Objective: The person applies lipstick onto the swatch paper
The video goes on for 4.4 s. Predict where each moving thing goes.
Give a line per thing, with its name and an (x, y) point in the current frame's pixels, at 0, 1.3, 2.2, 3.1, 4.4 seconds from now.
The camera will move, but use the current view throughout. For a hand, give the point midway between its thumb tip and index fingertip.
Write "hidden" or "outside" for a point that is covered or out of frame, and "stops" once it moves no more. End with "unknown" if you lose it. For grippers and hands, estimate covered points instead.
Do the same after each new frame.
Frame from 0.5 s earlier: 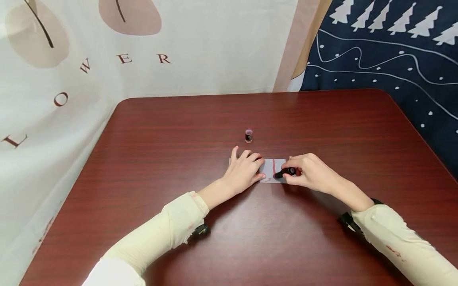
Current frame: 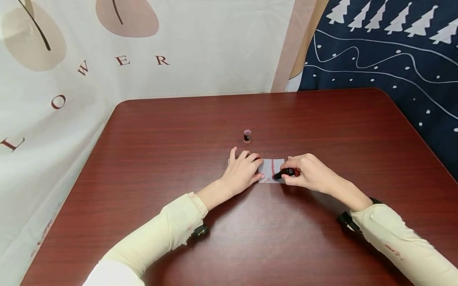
black lipstick tube with red tip: (286, 172) (286, 174) (285, 174) (287, 165) (309, 157)
left hand: (257, 170) (257, 170) (257, 170) (257, 170) (282, 168)
right hand: (276, 174) (277, 176) (277, 177) (286, 162) (309, 155)

